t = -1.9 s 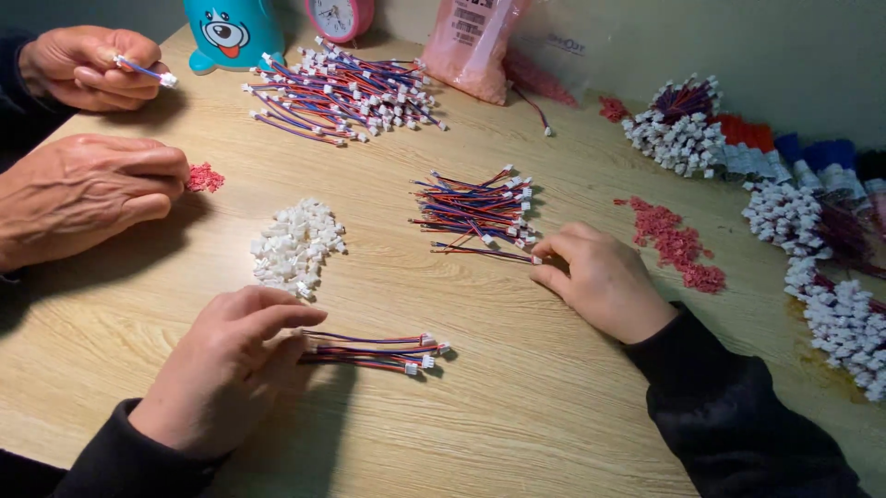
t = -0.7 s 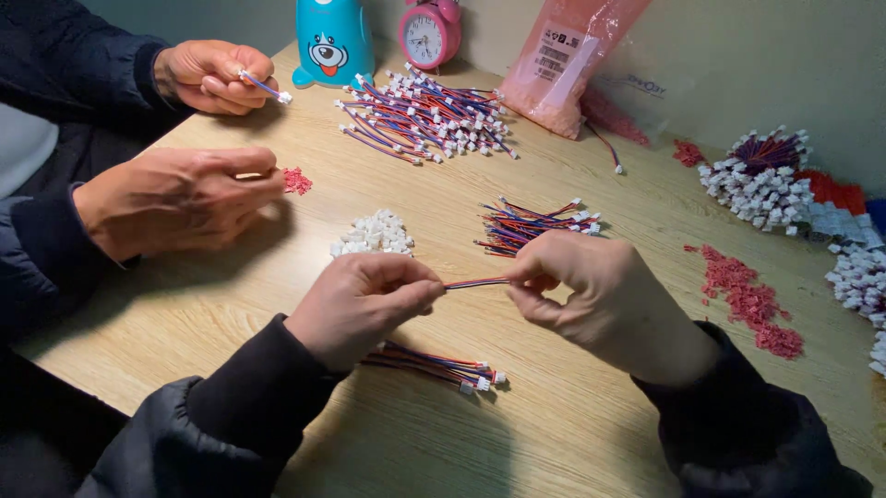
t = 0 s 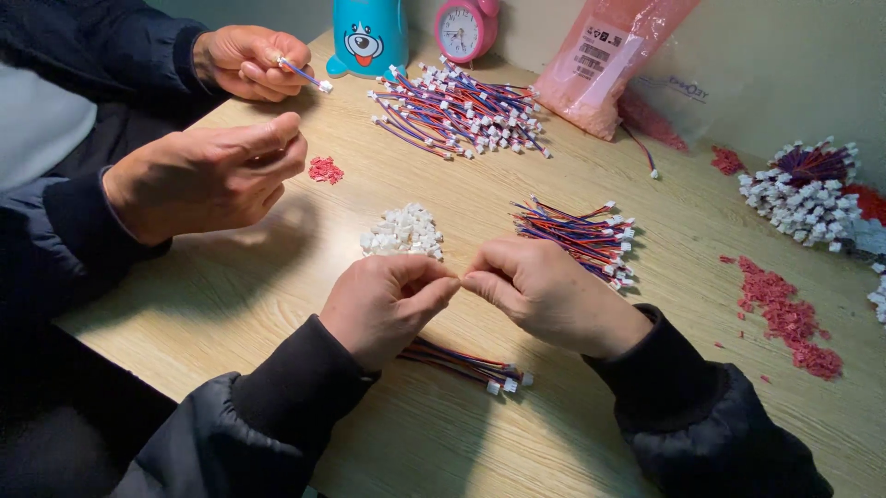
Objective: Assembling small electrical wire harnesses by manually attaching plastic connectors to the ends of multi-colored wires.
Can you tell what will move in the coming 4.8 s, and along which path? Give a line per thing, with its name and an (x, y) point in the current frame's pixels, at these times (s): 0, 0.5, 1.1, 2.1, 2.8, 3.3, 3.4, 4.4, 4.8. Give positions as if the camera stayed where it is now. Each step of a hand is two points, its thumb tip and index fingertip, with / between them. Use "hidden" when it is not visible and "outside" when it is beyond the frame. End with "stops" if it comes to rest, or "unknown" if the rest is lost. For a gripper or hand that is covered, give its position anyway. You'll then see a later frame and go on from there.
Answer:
multi-colored wire harness: (461, 281) (460, 278) (457, 278) (478, 263) (461, 277) (460, 279) (461, 279) (460, 283) (452, 264)
white plastic connector: hidden hidden hidden (434, 223) (442, 269) (448, 275) (449, 275) (453, 279) (436, 261)
left hand: (450, 287)/(456, 289) (442, 286)/(443, 279) (443, 269)/(441, 273) (440, 252)/(429, 254) (434, 265)/(446, 260) (442, 267)/(453, 270) (442, 268)/(453, 271) (449, 268)/(453, 272) (430, 254)/(437, 257)
right hand: (470, 280)/(475, 288) (473, 278)/(480, 286) (465, 278)/(460, 278) (488, 270)/(485, 272) (470, 289)/(473, 295) (466, 288)/(475, 295) (469, 286)/(477, 294) (458, 283)/(470, 294) (450, 290)/(449, 289)

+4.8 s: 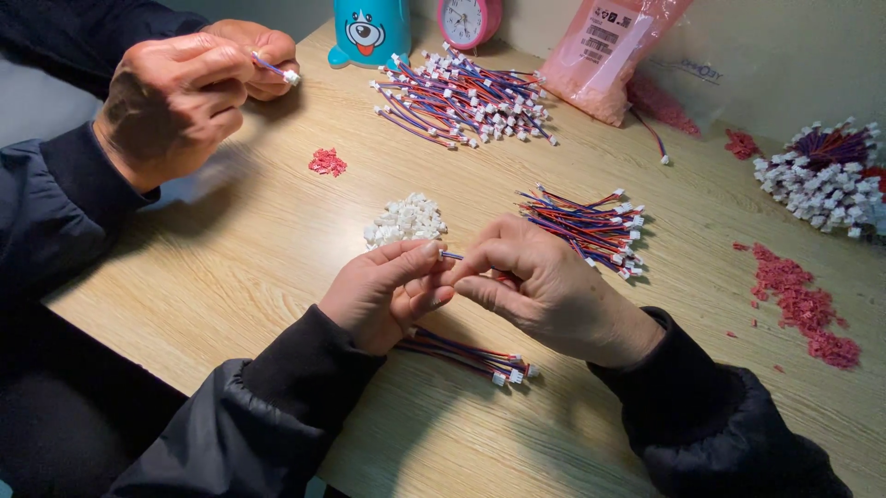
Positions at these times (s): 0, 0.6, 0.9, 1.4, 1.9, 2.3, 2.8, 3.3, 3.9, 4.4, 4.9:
multi-colored wire harness: (455, 256) (457, 259) (459, 261) (457, 267) (468, 330) hidden hidden hidden hidden hidden hidden
small bundle of wire harnesses: (464, 356) (464, 356) (464, 356) (464, 356) (464, 356) (476, 361) (471, 370) (471, 370) (471, 370) (359, 393) (204, 278)
multi-colored wire harness: hidden hidden hidden hidden hidden hidden (565, 216) (530, 265) (503, 284) (529, 251) (475, 277)
left hand: (434, 246)/(441, 249) (437, 252)/(442, 242) (436, 251)/(443, 242) (440, 260)/(445, 244) (443, 337)/(442, 310) (457, 358)/(458, 360) (468, 287)/(474, 242) (540, 273)/(513, 303) (491, 317)/(470, 246) (343, 382)/(352, 373) (452, 292)/(439, 236)
right hand: (453, 283)/(452, 282) (468, 259)/(482, 267) (470, 256)/(481, 268) (459, 268)/(471, 277) (603, 276)/(614, 273) (598, 247)/(598, 254) (633, 203)/(628, 223) (533, 271)/(535, 272) (531, 292)/(525, 290) (553, 268)/(551, 265) (501, 290)/(496, 295)

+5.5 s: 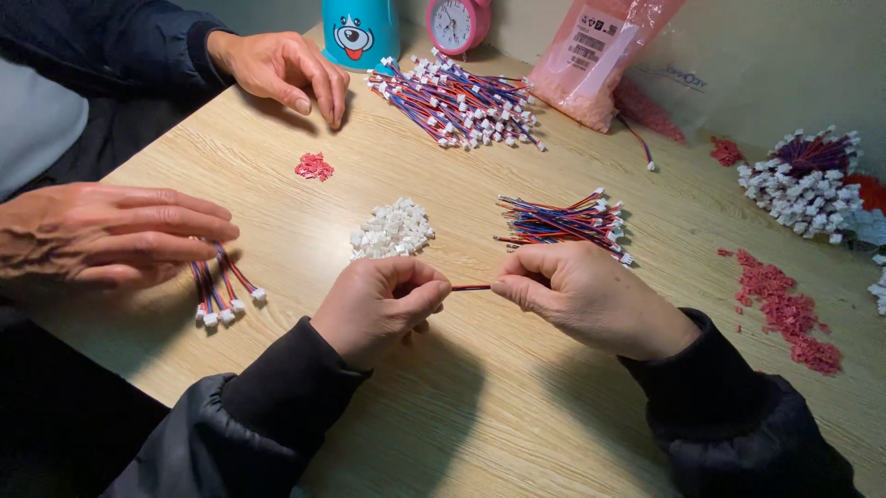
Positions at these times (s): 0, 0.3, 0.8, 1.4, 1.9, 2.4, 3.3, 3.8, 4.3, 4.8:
multi-colored wire harness: (472, 288) (456, 288) (451, 282) (440, 305) (477, 267) (476, 268) (450, 292) stops
left hand: (448, 286)/(445, 302) (449, 289)/(452, 290) (445, 283)/(445, 280) (429, 309)/(430, 314) (438, 239)/(431, 233) (443, 240)/(437, 232) (430, 288)/(445, 277) (437, 296)/(449, 281) (441, 298)/(450, 283) (437, 291)/(446, 275)
right hand: (493, 287)/(508, 307) (462, 285)/(471, 294) (463, 280)/(467, 289) (444, 309)/(455, 321) (486, 272)/(483, 277) (484, 275)/(482, 278) (458, 296)/(460, 302) (462, 297)/(470, 305) (458, 305)/(468, 314) (458, 302)/(461, 306)

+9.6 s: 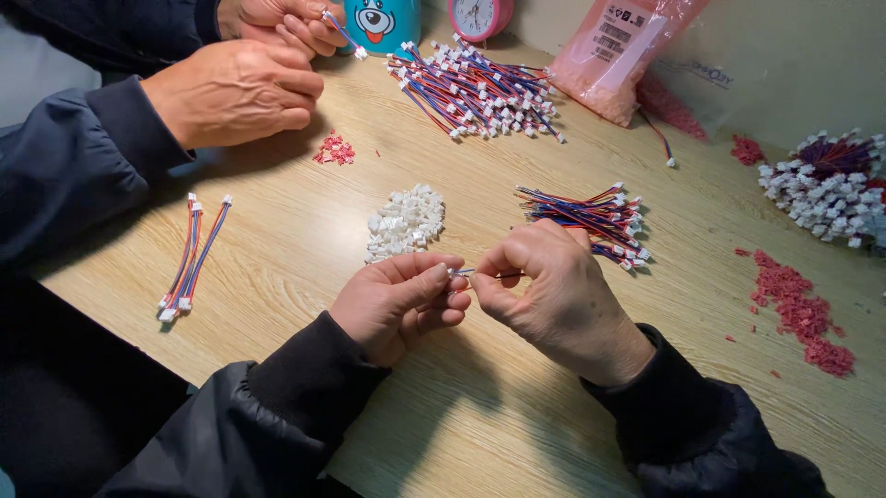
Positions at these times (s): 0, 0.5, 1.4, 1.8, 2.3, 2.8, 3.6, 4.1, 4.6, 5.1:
multi-colored wire harness: (473, 274) (470, 272) (470, 263) (453, 263) (471, 261) (459, 262) (453, 279) (460, 272) (455, 278) (485, 309)
left hand: (445, 270)/(461, 267) (443, 270)/(458, 266) (437, 260)/(447, 250) (437, 259)/(446, 253) (437, 260)/(446, 251) (439, 264)/(448, 253) (450, 270)/(456, 259) (451, 271)/(449, 244) (451, 278)/(450, 252) (438, 296)/(445, 281)
right hand: (479, 276)/(486, 286) (480, 276)/(488, 285) (465, 280)/(459, 270) (453, 275)/(472, 273) (470, 278)/(469, 272) (465, 275)/(474, 279) (450, 282)/(465, 286) (473, 277)/(473, 286) (471, 284)/(464, 291) (512, 248)/(500, 257)

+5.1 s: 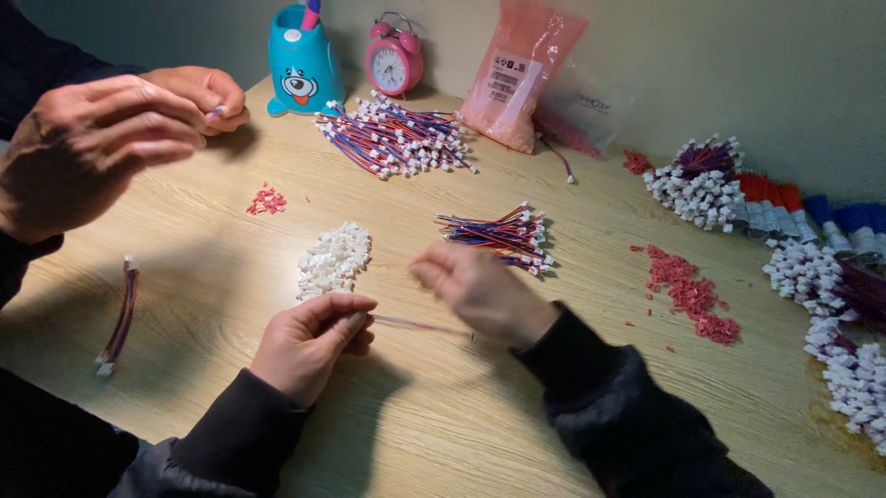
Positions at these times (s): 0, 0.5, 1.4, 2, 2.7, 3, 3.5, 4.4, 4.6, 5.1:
multi-colored wire harness: (415, 326) (361, 363) (371, 366) stops
multi-colored wire harness: hidden (492, 256) (470, 307) (435, 294) (378, 285) (378, 288) (380, 291) (362, 331) (369, 313) (383, 296)
left hand: (366, 319)/(372, 305) (301, 359)/(308, 346) (463, 305)/(468, 317) (380, 306)/(383, 303) (365, 294)/(366, 285) (367, 298)/(367, 287) (369, 289)/(372, 289) (358, 328)/(362, 324) (280, 278)/(287, 276) (355, 297)/(349, 290)
right hand: (420, 267)/(413, 276) (547, 263)/(553, 267) (476, 331)/(474, 326) (457, 307)/(450, 266) (394, 289)/(397, 299) (391, 291)/(392, 299) (392, 298)/(394, 301) (368, 331)/(373, 333) (377, 310)/(377, 317) (391, 297)/(390, 300)

